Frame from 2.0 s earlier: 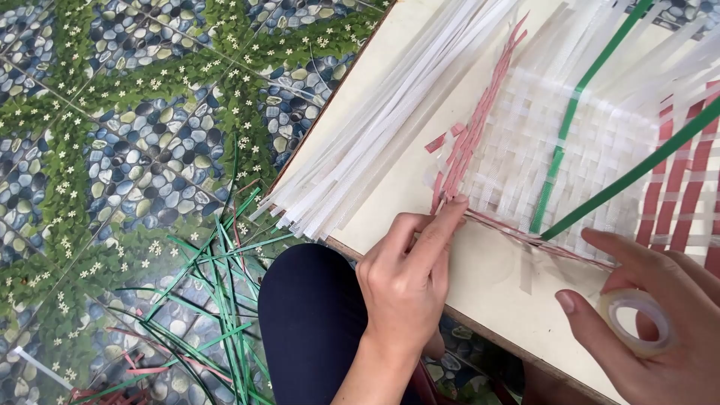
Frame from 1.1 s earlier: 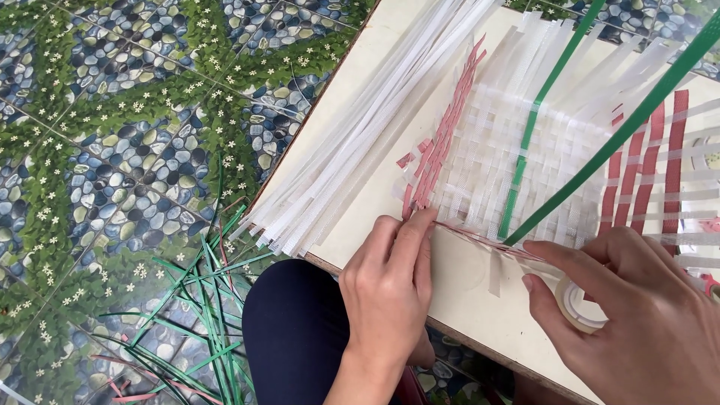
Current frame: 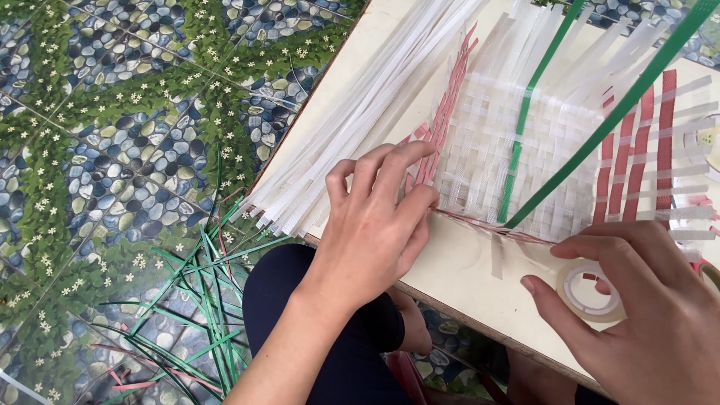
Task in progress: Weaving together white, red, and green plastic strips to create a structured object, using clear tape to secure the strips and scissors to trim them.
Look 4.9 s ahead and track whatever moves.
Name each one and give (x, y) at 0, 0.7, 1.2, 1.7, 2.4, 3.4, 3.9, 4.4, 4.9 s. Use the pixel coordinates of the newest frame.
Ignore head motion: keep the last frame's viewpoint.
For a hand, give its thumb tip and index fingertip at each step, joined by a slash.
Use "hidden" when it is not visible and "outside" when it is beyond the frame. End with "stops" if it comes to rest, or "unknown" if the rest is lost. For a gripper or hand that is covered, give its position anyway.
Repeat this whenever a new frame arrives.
clear tape roll: (592, 290) (591, 287) (588, 294) (588, 281) (596, 275) (607, 294) (592, 310) (576, 315) (590, 316)
woven plastic strip basket: (523, 155) (529, 160) (526, 162) (529, 159) (527, 159) (545, 164) (551, 161) (559, 158) (557, 158)
left hand: (412, 209)/(421, 207) (471, 241)/(468, 216) (465, 236)/(457, 216) (470, 232)/(461, 217) (482, 252)/(482, 214) (514, 271)/(559, 233) (510, 236)/(531, 236) (507, 227)/(529, 236) (526, 260)/(548, 239)
right hand: (528, 277)/(560, 253) (527, 289)/(571, 259) (522, 288)/(570, 264) (531, 274)/(575, 255) (540, 266)/(589, 249) (544, 283)/(605, 268) (535, 311)/(590, 312) (552, 346)/(569, 336) (571, 348)/(582, 332)

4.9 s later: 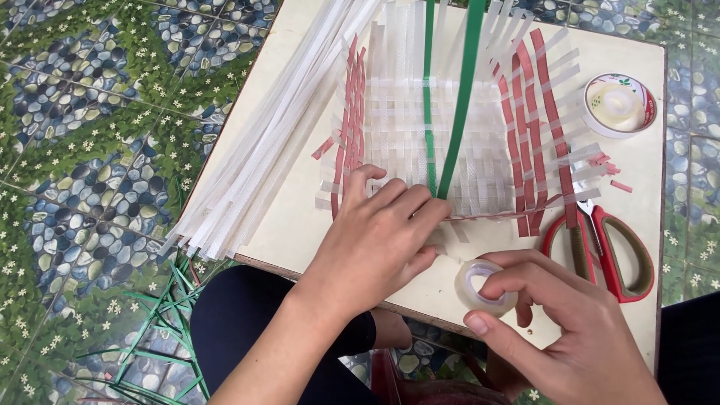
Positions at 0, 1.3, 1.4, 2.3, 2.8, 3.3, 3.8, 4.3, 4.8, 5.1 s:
clear tape roll: (486, 286) (490, 260) (492, 261) (517, 259) (533, 283) outside (602, 372) (628, 361) (567, 310) (529, 290)
left hand: (428, 244)/(437, 221) (443, 216)/(435, 224) (441, 221)/(434, 225) (442, 212)/(428, 224) (416, 259)/(426, 218) (499, 374)/(475, 321) (424, 369)/(455, 371) (446, 367)/(445, 325) (387, 321)/(387, 324) (385, 295)/(366, 304)
right hand: (471, 319)/(482, 302) (465, 271)/(492, 276) (463, 268)/(493, 278) (483, 257)/(516, 267) (500, 282)/(522, 254) outside/(510, 362) (554, 360)/(544, 335) (579, 347)/(569, 336) (512, 320)/(537, 304) (480, 282)/(494, 281)

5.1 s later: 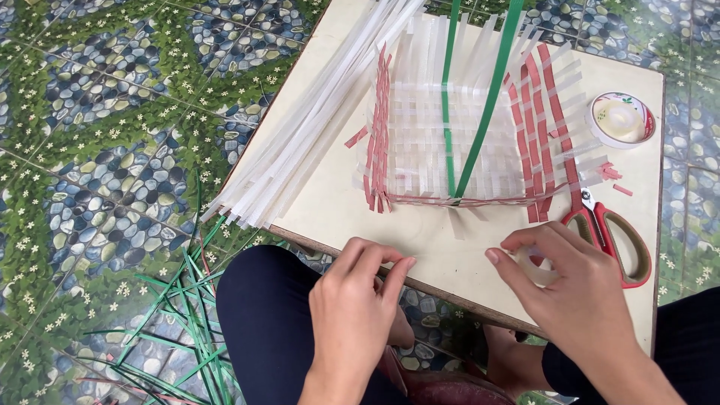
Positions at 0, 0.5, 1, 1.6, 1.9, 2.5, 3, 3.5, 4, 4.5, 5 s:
clear tape roll: (538, 262) (513, 258) (514, 248) (512, 234) (513, 230) (509, 229) (509, 228) (512, 228) (511, 226) (510, 226) (513, 237)
left hand: (411, 259)/(394, 266) (396, 220)/(381, 231) (396, 210)/(382, 229) (398, 202)/(389, 220) (400, 202)/(391, 219) (393, 198)/(386, 210) (392, 189)/(390, 198) (381, 196)/(411, 171) (409, 192)/(429, 208) (462, 199)/(444, 206) (466, 194)/(454, 205)
right hand: (495, 255)/(507, 255) (475, 253)/(492, 223) (478, 236)/(504, 198) (482, 217)/(480, 190) (476, 211)/(481, 196) (473, 204)/(477, 200) (475, 207)/(478, 196) (476, 208)/(476, 195) (475, 209)/(479, 197) (477, 212)/(480, 193) (490, 232)/(513, 218)

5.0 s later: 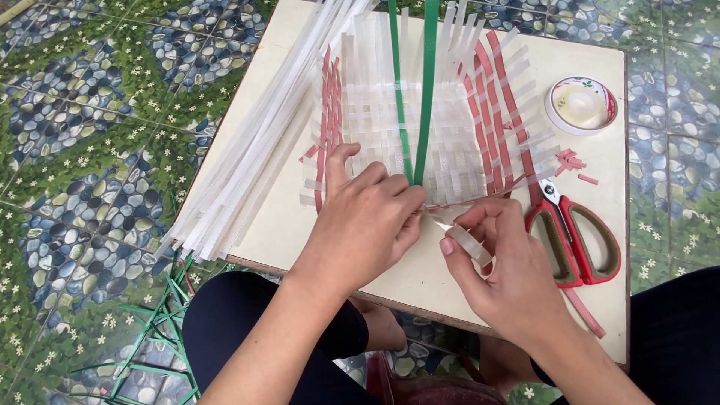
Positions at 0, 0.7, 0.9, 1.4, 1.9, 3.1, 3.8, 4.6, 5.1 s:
clear tape roll: (469, 246) (467, 244) (472, 238) (466, 234) (465, 239) (495, 234) (533, 231) (558, 227) (592, 203)
left hand: (414, 207)/(403, 219) (418, 217)/(402, 213) (417, 215)/(403, 214) (428, 233)/(411, 213) (429, 210)/(409, 215) stops
right hand: (445, 244)/(468, 225) (472, 251)/(456, 254) (460, 252)/(467, 255) (452, 251)/(462, 248) (448, 258)/(459, 255) (503, 239)/(527, 252) (538, 234)/(550, 200) (558, 227)/(572, 214) (601, 207)/(613, 191)

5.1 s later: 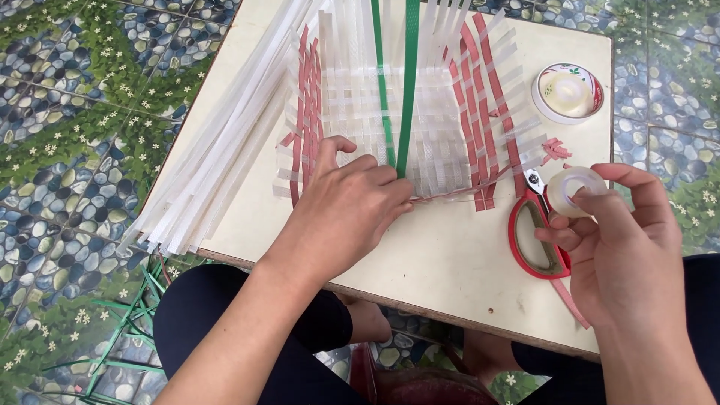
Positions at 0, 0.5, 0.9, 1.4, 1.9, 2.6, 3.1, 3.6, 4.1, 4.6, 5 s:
clear tape roll: (575, 191) (563, 174) (568, 166) (578, 176) (575, 179) (578, 175) (583, 171) (583, 171) (580, 163) (585, 164) (581, 160)
woven plastic strip basket: (394, 133) (395, 131) (395, 129) (396, 129) (396, 129) (405, 125) (418, 121) (420, 114) (422, 114) (419, 117) (418, 119)
left hand: (406, 202)/(386, 214) (409, 206)/(387, 210) (410, 202)/(389, 209) (413, 201)/(390, 208) (420, 213)/(405, 194) (425, 202)/(411, 213) (423, 210)/(417, 204) (462, 208)/(461, 191) (458, 190)/(460, 183) (464, 194)/(457, 187) (459, 183)/(455, 195)
right hand: (584, 195)/(596, 179) (570, 158)/(583, 160) (578, 150)/(592, 157) (589, 159)/(605, 163) (585, 162)/(600, 167) (590, 158)/(605, 163) (597, 155)/(609, 160) (597, 157)/(604, 160) (595, 149)/(605, 150) (600, 149)/(610, 152) (594, 146)/(604, 148)

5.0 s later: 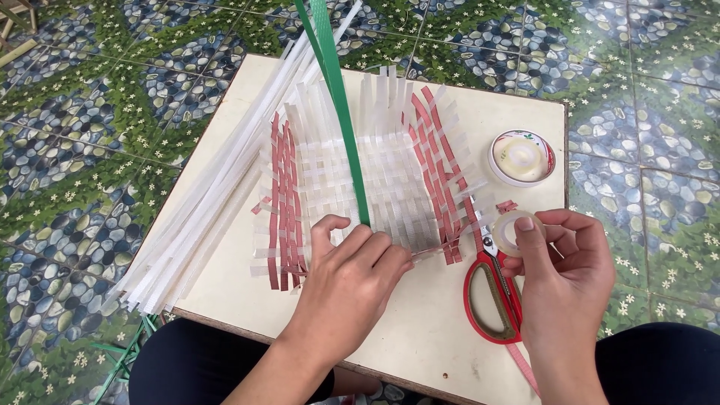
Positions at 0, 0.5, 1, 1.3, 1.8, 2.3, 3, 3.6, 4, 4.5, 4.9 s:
clear tape roll: (518, 233) (518, 238) (517, 241) (516, 242) (515, 234) (512, 232) (505, 231) (473, 200) (475, 201) (481, 202) (479, 210)
left hand: (403, 255)/(396, 268) (426, 257)/(396, 268) (429, 251)/(399, 261) (431, 253)/(401, 257) (448, 248)/(421, 259) (419, 246)/(430, 252) (443, 234)/(442, 249) (447, 232)/(448, 239) (435, 236)/(443, 244) (434, 238)/(444, 246) (438, 239)/(439, 250)
right hand: (527, 221)/(537, 222) (529, 228)/(539, 229) (526, 230)/(538, 232) (526, 230)/(537, 233) (525, 222)/(536, 225) (520, 222)/(535, 222) (508, 223)/(524, 223) (471, 196)/(457, 182) (472, 186)/(471, 207) (475, 192)/(459, 203) (472, 201)/(458, 214)

